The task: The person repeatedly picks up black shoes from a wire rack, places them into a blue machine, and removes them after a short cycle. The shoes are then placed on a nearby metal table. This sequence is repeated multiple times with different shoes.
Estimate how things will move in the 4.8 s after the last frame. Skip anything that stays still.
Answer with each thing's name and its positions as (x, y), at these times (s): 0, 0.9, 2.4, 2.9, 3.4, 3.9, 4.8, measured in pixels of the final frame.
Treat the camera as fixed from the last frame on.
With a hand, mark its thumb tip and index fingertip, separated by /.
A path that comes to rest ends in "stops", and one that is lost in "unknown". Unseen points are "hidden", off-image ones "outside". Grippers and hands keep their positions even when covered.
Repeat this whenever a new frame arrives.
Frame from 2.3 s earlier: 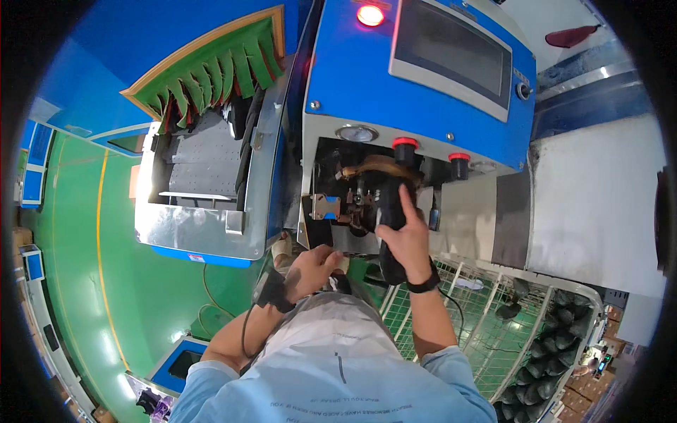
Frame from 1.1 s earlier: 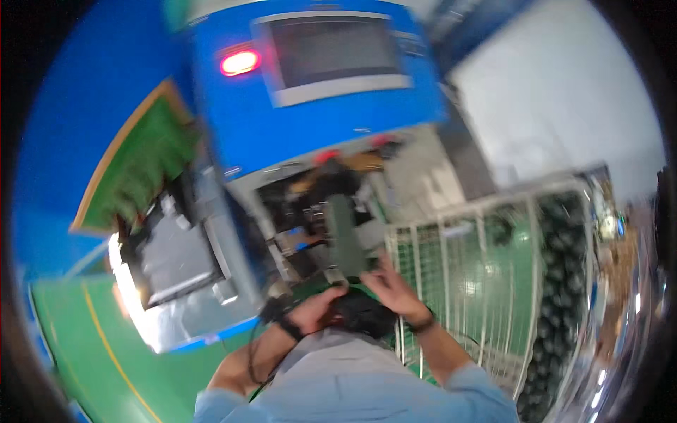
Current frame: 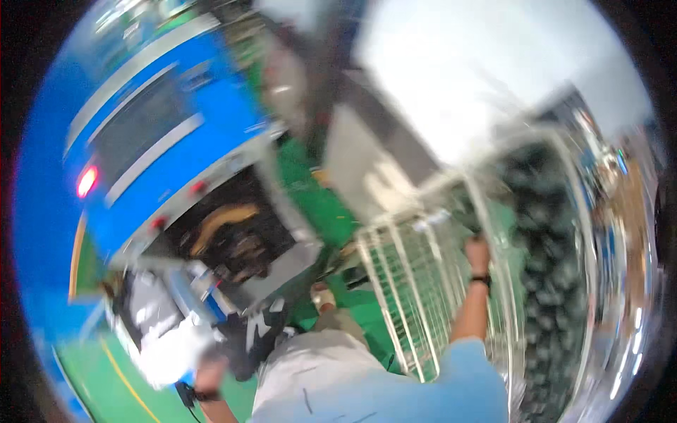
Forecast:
black sneaker with white logo: (252, 338) hidden (169, 359) stops
black sneaker with white logo: hidden (122, 287) (294, 309) (271, 273) (271, 256) (295, 299) (258, 263)
dark green shoe last: (465, 217) hidden (470, 250) stops
dark green shoe last: hidden hidden (246, 312) (224, 268) hidden hidden hidden
left hand: (225, 358)/(219, 344) (122, 283)/(124, 293) (285, 341)/(271, 315) (252, 323)/(256, 338) (251, 298)/(258, 301) (256, 313)/(258, 304) (276, 287)/(271, 280)
right hand: (469, 238)/(471, 243) (125, 241)/(106, 214) (302, 302)/(284, 297) (276, 274)/(277, 230) (267, 261)/(267, 213) (305, 294)/(297, 271) (254, 261)/(240, 221)

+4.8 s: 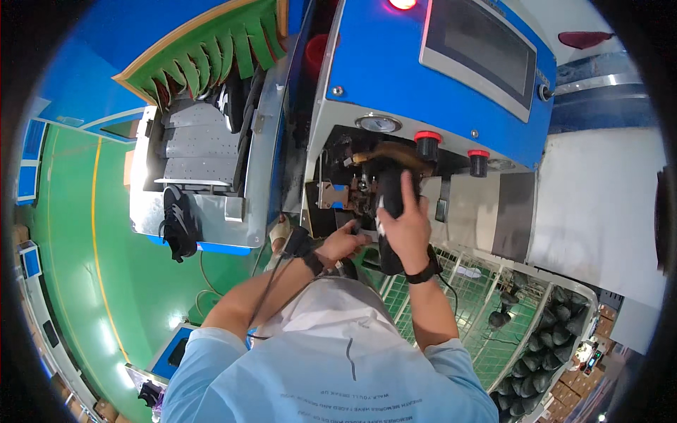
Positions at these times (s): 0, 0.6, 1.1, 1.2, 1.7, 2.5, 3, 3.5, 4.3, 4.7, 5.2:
black sneaker with white logo: (179, 222) (179, 222) (179, 222) (179, 222) (175, 225) (168, 229) (167, 337) hidden hidden hidden hidden
black sneaker with white logo: (391, 217) (393, 202) (367, 281) (361, 289) (332, 257) (196, 225) (182, 318) hidden hidden hidden hidden
black sneaker with white logo: (233, 106) (233, 106) (233, 106) (233, 106) (233, 106) (233, 106) (233, 106) (233, 106) (230, 105) (293, 211) (394, 266)
dark green shoe last: hidden hidden (390, 214) (390, 214) (494, 312) hidden hidden hidden hidden hidden (489, 337)
left hand: (367, 240)/(353, 224) (331, 236)/(332, 237) (356, 238)/(365, 270) (354, 255)/(360, 274) (323, 242)/(321, 240) (201, 261)/(193, 255) (202, 344)/(197, 344) (202, 410)/(203, 412) (239, 122)/(226, 121) (282, 238)/(269, 208) (364, 266)/(355, 269)
right hand: (384, 211)/(409, 172) (384, 193)/(411, 164) (363, 300)/(366, 277) (369, 287)/(392, 254) (456, 316)/(474, 315) (430, 268)/(434, 258) (333, 240)/(331, 223) (319, 219)/(319, 199) (344, 112)/(379, 68) (284, 218)/(322, 155) (383, 276)/(413, 233)

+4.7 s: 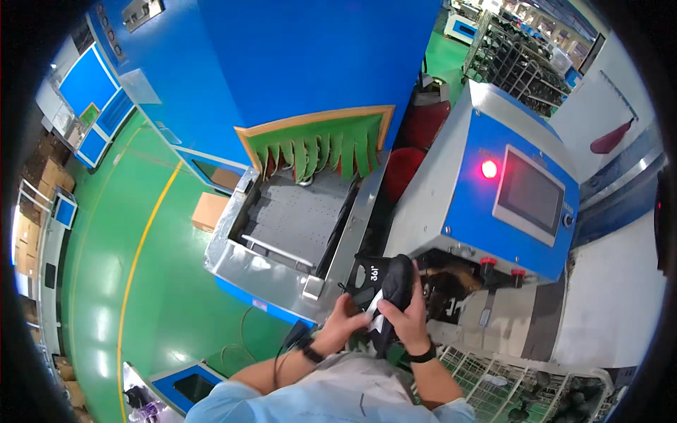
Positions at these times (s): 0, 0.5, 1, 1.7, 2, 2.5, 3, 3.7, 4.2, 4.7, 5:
black sneaker with white logo: (389, 298) (447, 352) (463, 329) (448, 299) (450, 303) (397, 376) (388, 354) (304, 277) (264, 268) stops
black sneaker with white logo: (305, 178) (305, 178) (305, 178) (305, 178) (305, 178) (305, 178) (305, 178) (305, 178) (305, 178) (301, 221) (401, 295)
dark green shoe last: hidden hidden (456, 307) (456, 317) (456, 320) (457, 326) outside hidden hidden hidden hidden
left hand: (368, 317)/(355, 293) (419, 352)/(410, 355) (399, 339)/(390, 350) (386, 326)/(378, 328) (406, 330)/(397, 329) (398, 351)/(398, 359) (389, 352)/(379, 336) (281, 294)/(278, 287) (291, 223)/(280, 217) (298, 244)/(299, 243) (382, 331)/(377, 276)
right hand: (382, 302)/(415, 263) (435, 359)/(465, 328) (462, 321)/(479, 299) (437, 300)/(462, 281) (432, 311)/(461, 293) (432, 349)/(446, 338) outside (507, 396)/(512, 394) (443, 229)/(473, 208) (427, 259)/(465, 233) (396, 312)/(402, 275)

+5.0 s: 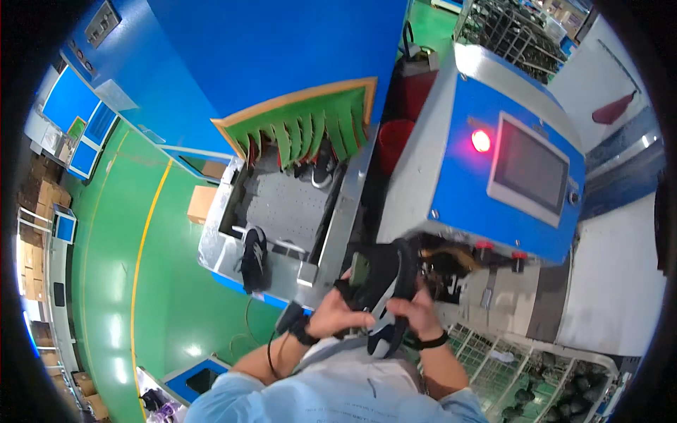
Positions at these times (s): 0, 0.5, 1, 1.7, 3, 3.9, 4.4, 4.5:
black sneaker with white logo: (254, 259) (254, 259) (254, 259) (254, 259) hidden (241, 246) (243, 258) (239, 307)
black sneaker with white logo: (387, 291) (465, 344) (451, 291) (445, 314) (400, 347) (263, 263) (263, 264) (253, 309)
dark green shoe last: (360, 269) (441, 309) (449, 296) (460, 277) outside hidden hidden hidden
left hand: (373, 324)/(367, 264) (423, 370)/(404, 371) (401, 305)/(400, 313) (416, 314)/(412, 325) (372, 337)/(372, 323) (262, 284)/(253, 279) (267, 283)/(256, 282) (265, 323)/(253, 324)
right hand: (388, 302)/(394, 261) (458, 333)/(461, 316) (440, 294)/(462, 265) (433, 326)/(461, 314) outside (430, 333)/(434, 316) (431, 357)/(434, 340) (423, 351)/(426, 334)

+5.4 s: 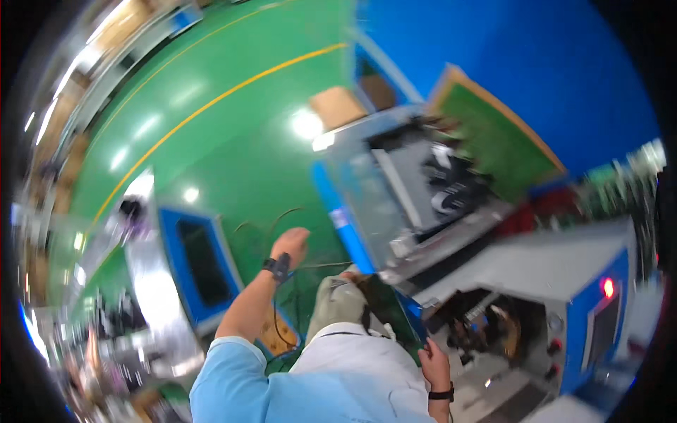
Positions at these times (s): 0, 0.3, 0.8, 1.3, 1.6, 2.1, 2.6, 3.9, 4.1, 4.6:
black sneaker with white logo: (458, 198) (456, 199) (433, 229) (463, 347) (435, 384) (470, 359) (477, 353) (407, 356) (401, 368) (404, 357)
dark green shoe last: hidden hidden (451, 197) hidden hidden hidden hidden outside outside hidden
left hand: (304, 244)/(307, 231) (456, 204)/(452, 184) (442, 221)/(443, 216) (463, 353)/(451, 341) (443, 359)/(431, 362) (442, 347)/(432, 342) (439, 332)/(427, 329) (420, 372)/(423, 359) (413, 386)/(419, 376) (424, 365)/(434, 350)
right hand: (421, 352)/(429, 340) (415, 375)/(422, 372) (435, 345)/(462, 331) (458, 373)/(505, 358) (451, 395)/(467, 375) (476, 355)/(507, 345) (483, 345)/(511, 346) outside outside outside

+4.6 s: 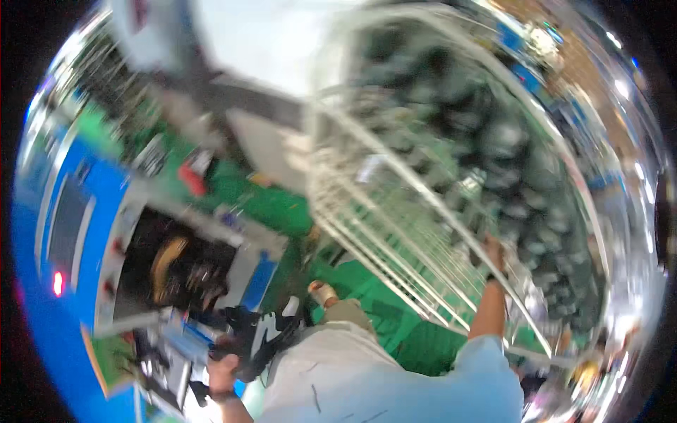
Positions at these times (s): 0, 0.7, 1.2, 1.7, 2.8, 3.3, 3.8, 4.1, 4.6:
black sneaker with white logo: (259, 336) (220, 383) (203, 402) stops
black sneaker with white logo: (149, 362) (149, 362) (169, 356) (204, 342) (205, 273) (211, 292) (245, 352) (253, 333) (260, 324)
dark green shoe last: hidden hidden hidden (182, 350) hidden (182, 281) (193, 295) (406, 249) (492, 268)
left hand: (230, 357)/(224, 337) (174, 383)/(166, 387) (160, 358)/(171, 354) (203, 369)/(196, 345) (212, 317)/(223, 317) (207, 315)/(232, 317) (230, 345)/(238, 338) (235, 334)/(235, 328) (250, 328)/(247, 322)
right hand: (483, 240)/(491, 236) (268, 316)/(264, 305) (213, 360)/(198, 338) (186, 330)/(184, 323) (198, 274)/(176, 248) (226, 313)/(203, 294) (204, 309)/(202, 290) (389, 279)/(413, 258) (488, 265)/(492, 265)

